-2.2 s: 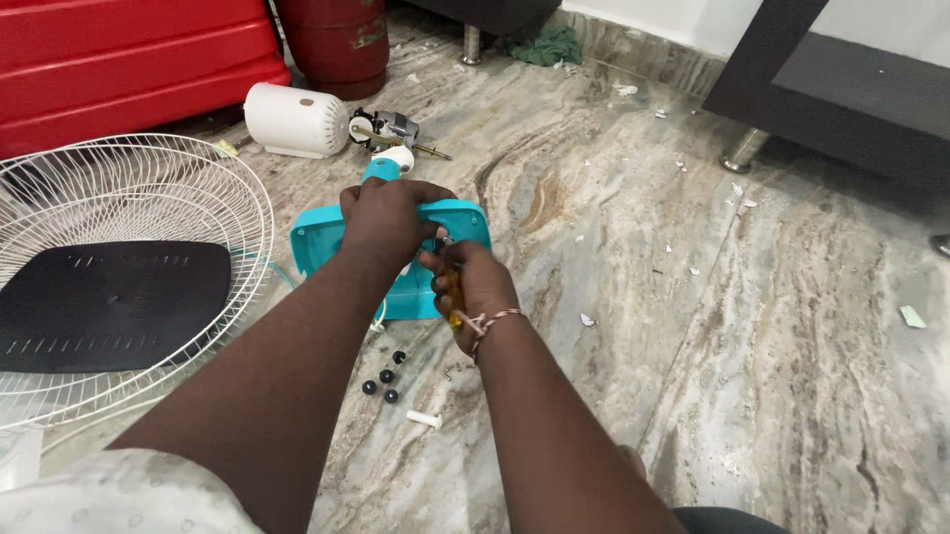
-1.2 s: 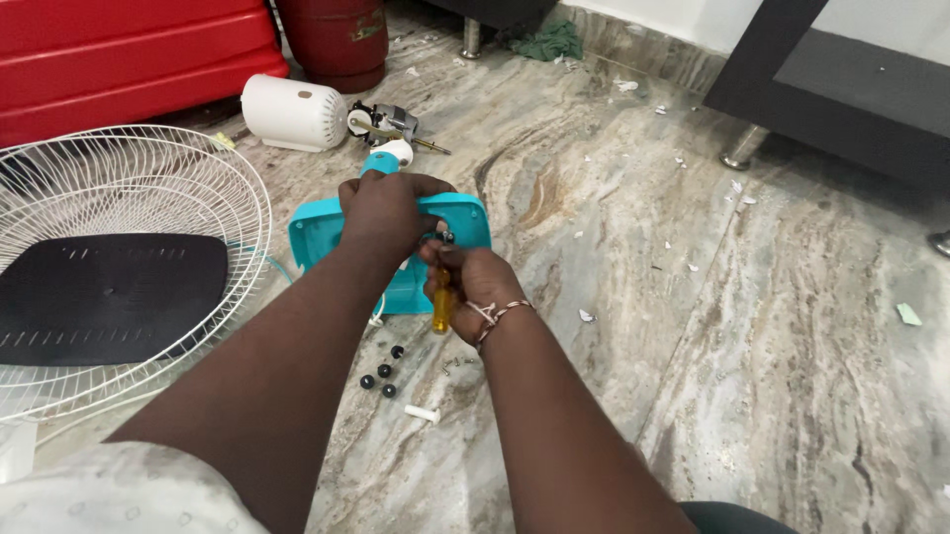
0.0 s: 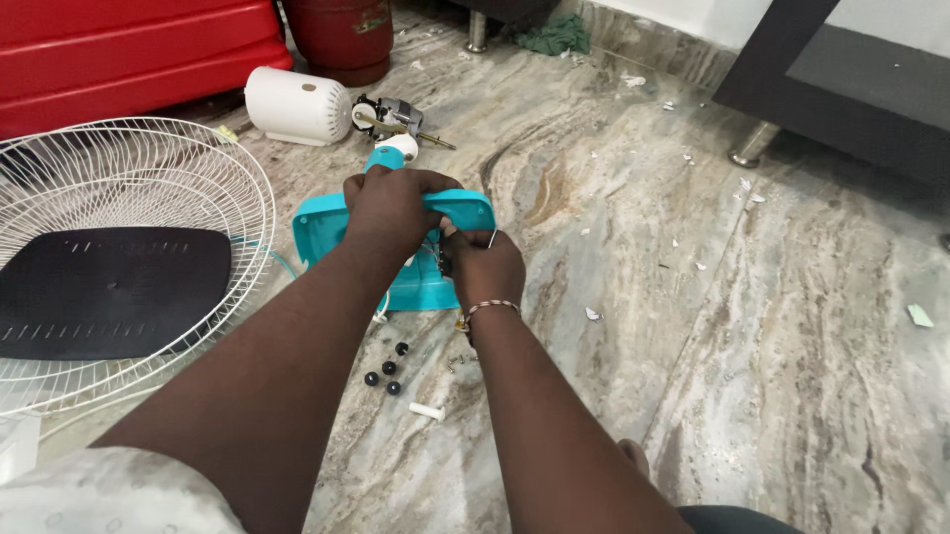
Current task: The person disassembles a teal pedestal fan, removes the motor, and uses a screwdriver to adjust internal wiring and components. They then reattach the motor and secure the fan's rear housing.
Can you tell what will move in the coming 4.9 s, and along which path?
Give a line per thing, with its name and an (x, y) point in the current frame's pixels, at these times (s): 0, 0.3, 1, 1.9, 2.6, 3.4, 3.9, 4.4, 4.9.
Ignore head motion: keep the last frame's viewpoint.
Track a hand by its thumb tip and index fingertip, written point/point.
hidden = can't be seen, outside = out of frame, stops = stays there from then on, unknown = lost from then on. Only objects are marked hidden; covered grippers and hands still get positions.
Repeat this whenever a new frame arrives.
teal fan base with stand: (401, 248) (399, 248) (392, 237) (366, 209) (365, 210) (379, 215) (391, 224) (378, 213) (340, 162)
yellow-handled screwdriver: (481, 274) (485, 243) (435, 293) (431, 283) (443, 238) (454, 268) (458, 355) (463, 267) (434, 225)
black push-button switch block: (445, 258) (441, 257) (443, 238) (443, 238) (431, 235) (427, 263) (423, 278) (408, 265) (378, 224)
left hand: (445, 227)/(453, 192) (443, 229)/(453, 193) (412, 216)/(430, 151) (358, 260)/(349, 224) (375, 277)/(369, 250) (375, 274)/(365, 283) (377, 281)/(402, 306) (362, 270)/(385, 283) (356, 245)/(355, 234)
right hand: (443, 219)/(456, 242) (447, 228)/(454, 238) (416, 306)/(428, 305) (413, 289)/(422, 284) (417, 250)/(428, 249) (419, 267)/(435, 274) (426, 290)/(431, 306) (422, 260)/(438, 265) (383, 222)/(398, 218)

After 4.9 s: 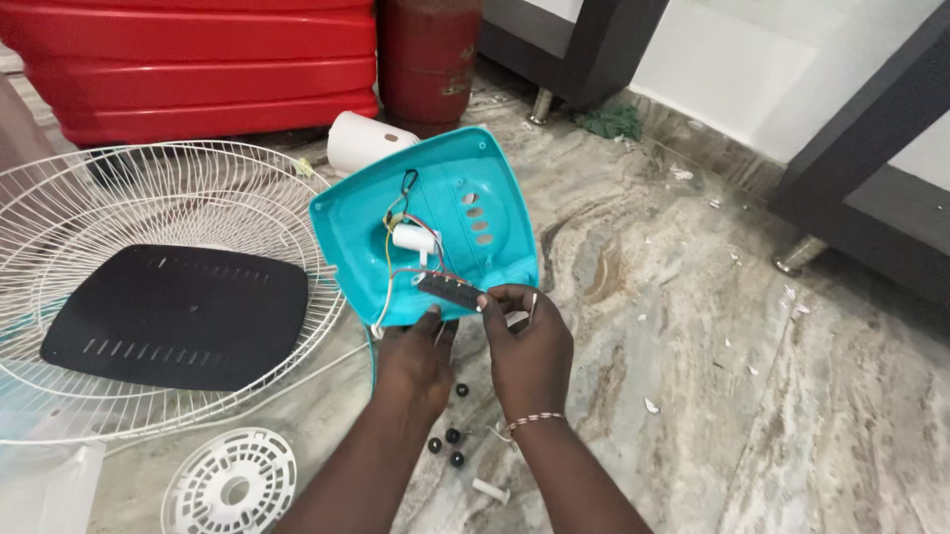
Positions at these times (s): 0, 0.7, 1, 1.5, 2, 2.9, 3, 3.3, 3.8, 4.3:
teal fan base with stand: (426, 225) (497, 225) (500, 209) (454, 156) (384, 163) (392, 173) (396, 173) (394, 173) (400, 174) (409, 173)
yellow-handled screwdriver: (531, 311) (648, 220) (689, 151) (521, 248) (427, 178) (321, 18) (318, 18) (283, 11) (280, 20) (296, 38)
black push-button switch block: (450, 289) (542, 253) (556, 236) (492, 196) (411, 205) (407, 214) (408, 215) (405, 213) (412, 210) (420, 209)
left hand: (429, 308)/(424, 294) (450, 269)/(431, 250) (477, 243)/(453, 223) (388, 167)/(377, 144) (304, 128)/(330, 125) (297, 127)/(315, 132) (297, 131)/(311, 139) (298, 130)/(325, 139) (323, 141)/(329, 136) (339, 149)/(338, 126)
right hand: (484, 301)/(495, 299) (587, 191)/(598, 193) (663, 126)/(658, 153) (512, 146)/(504, 166) (360, 99)/(366, 72) (310, 87)/(348, 100) (309, 95)/(341, 78) (293, 97)/outside (286, 89)/outside (303, 99)/outside

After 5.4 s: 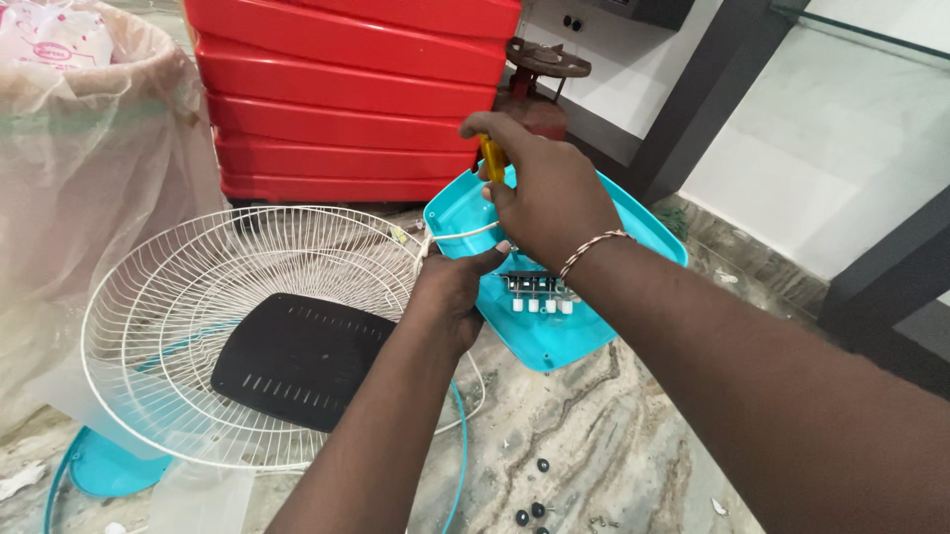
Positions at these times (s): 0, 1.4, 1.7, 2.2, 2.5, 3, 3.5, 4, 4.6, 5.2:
teal fan base with stand: (546, 260) (561, 261) (563, 259) (564, 259) (562, 257) (562, 260) (562, 259) (562, 255) (558, 254) (566, 255)
yellow-handled screwdriver: (494, 166) (514, 171) (519, 168) (535, 185) (550, 189) (536, 181) (554, 185) (545, 184) (546, 175) (536, 173)
black push-button switch block: (537, 286) (545, 288) (546, 291) (553, 290) (565, 290) stops
left hand: (508, 247)/(473, 218) (524, 247)/(505, 220) (528, 250)/(498, 218) (530, 253)/(500, 217) (533, 253)/(505, 221) (533, 255)/(509, 230) (527, 254)/(504, 230) (526, 250)/(505, 227) (524, 251)/(505, 227) (521, 251)/(499, 232)
right hand: (483, 186)/(467, 129) (482, 184)/(482, 144) (498, 182)/(496, 126) (504, 198)/(517, 161) (534, 184)/(539, 127) (522, 179)/(510, 140) (543, 174)/(543, 136) (538, 175)/(539, 119) (536, 179)/(531, 136) (513, 181)/(515, 139)

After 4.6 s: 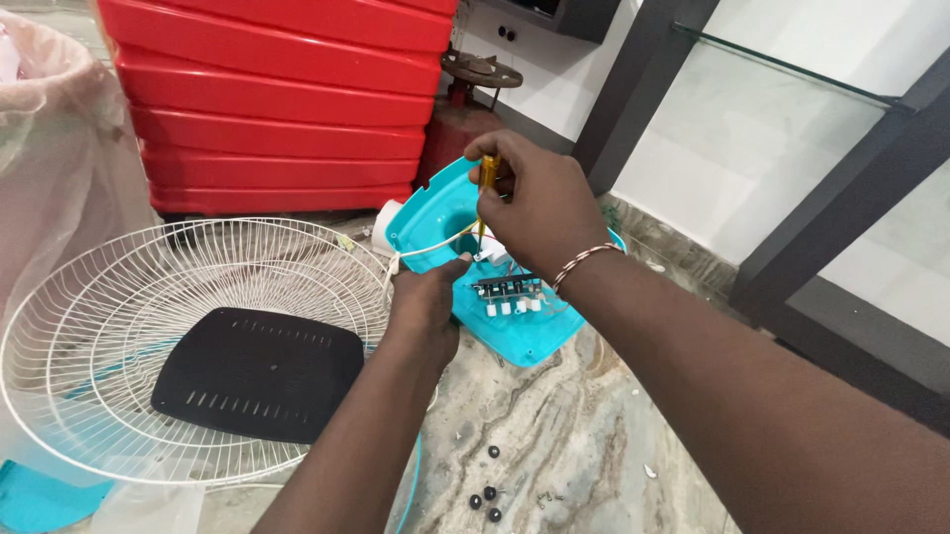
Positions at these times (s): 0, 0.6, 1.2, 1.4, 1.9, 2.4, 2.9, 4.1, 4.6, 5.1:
teal fan base with stand: (502, 258) (510, 259) (514, 259) (514, 260) (515, 261) (512, 260) (512, 257) (525, 257) (534, 259) (542, 322)
yellow-handled screwdriver: (485, 187) (476, 185) (490, 194) (480, 182) (479, 181) (501, 178) hidden (492, 247) (480, 266) (533, 405)
black push-button switch block: (509, 289) (507, 290) (513, 291) (513, 293) (514, 295) (514, 293) (509, 291) (523, 303) (550, 327) (573, 348)
left hand: (470, 257)/(451, 235) (467, 257)/(445, 240) (470, 256)/(449, 235) (473, 255)/(450, 235) (473, 256)/(449, 238) (471, 256)/(457, 242) (453, 250)/(448, 243) (466, 250)/(462, 244) (482, 282)/(485, 273) (516, 389)/(519, 388)
right hand: (477, 191)/(470, 151) (455, 192)/(455, 154) (474, 186)/(465, 141) (467, 183)/(454, 143) (468, 185)/(453, 156) (489, 175)/(475, 147) (480, 223)/(495, 207) (498, 271)/(487, 261) (483, 284)/(473, 272) (523, 408)/(518, 394)

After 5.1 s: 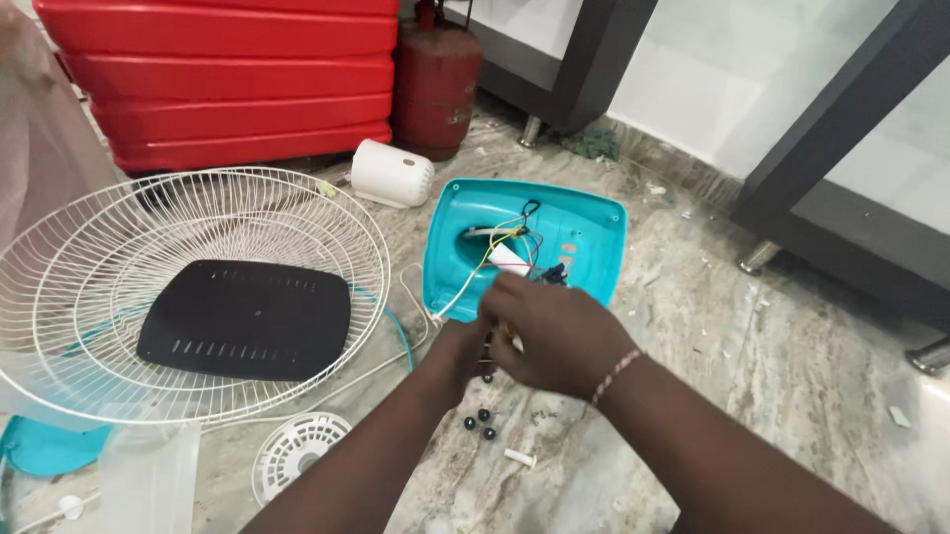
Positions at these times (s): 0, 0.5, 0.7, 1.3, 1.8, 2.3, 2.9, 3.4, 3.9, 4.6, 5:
teal fan base with stand: (524, 252) (517, 288) (476, 312) (476, 312) (476, 312) (476, 312) (476, 312) (472, 314) (498, 315) (546, 312) (579, 306)
yellow-handled screwdriver: (509, 334) (524, 407) (533, 385) (507, 394) (467, 404) (446, 423) (457, 416) (471, 411) (507, 388) (569, 429) (591, 415)
black push-button switch block: (552, 276) (527, 323) (468, 360) (468, 360) (468, 360) (468, 360) (468, 360) (468, 360) (488, 370) (550, 354) (588, 345)
left hand: (501, 319)/(505, 318) (498, 367)/(479, 371) (484, 394)/(477, 375) (464, 389)/(460, 385) (431, 423)/(430, 423) (411, 440)/(413, 437) (399, 427)/(404, 423) (398, 333)/(358, 298) (426, 326)/(411, 298) (491, 340)/(475, 321) (525, 369)/(530, 332)
right hand: (500, 338)/(494, 325) (524, 414)/(514, 405) (522, 397)/(512, 389) (499, 409)/(496, 399) (453, 422)/(450, 414) (436, 443)/(432, 435) (443, 436)/(439, 436) (455, 429)/(458, 438) (479, 390)/(502, 411) (558, 357)/(578, 356) (602, 350)/(590, 358)

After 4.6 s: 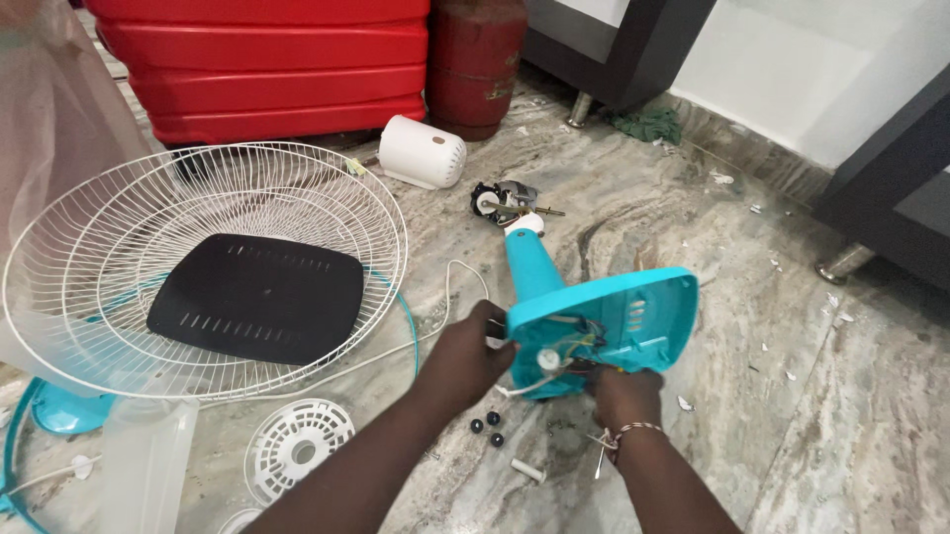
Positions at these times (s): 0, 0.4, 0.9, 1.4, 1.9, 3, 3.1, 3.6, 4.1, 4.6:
teal fan base with stand: (586, 319) (627, 315) (647, 313) (654, 310) (677, 304) (672, 301) (671, 302) (675, 301) (700, 290) (697, 299)
yellow-handled screwdriver: (603, 452) (629, 441) (650, 428) (672, 329) (707, 339) (694, 335) (691, 336) (703, 327) hidden hidden
black push-button switch block: (588, 366) (633, 361) hidden hidden hidden hidden hidden hidden (716, 326) hidden
metal fan motor: (503, 200) (507, 208) (513, 212) (514, 213) (511, 227) stops
small black rubber foot: (510, 378) (510, 378) (510, 378) (510, 378) (588, 399) (499, 405) stops
left hand: (516, 347)/(502, 324) (553, 383)/(564, 340) (579, 405)/(595, 334) (537, 393)/(561, 365) (575, 413)/(583, 409) (487, 402)/(497, 397) (487, 396)/(495, 392) (480, 404)/(486, 398) (503, 362)/(499, 359) (499, 335)/(495, 334)
right hand: (597, 370)/(622, 370) (651, 368)/(635, 375) (678, 297)/(680, 316) (635, 312)/(647, 312) (665, 337)/(680, 317) (656, 332)/(671, 316) (657, 333)/(673, 320) (662, 321)/(681, 322) (621, 272)/(630, 253) (577, 296)/(609, 270)

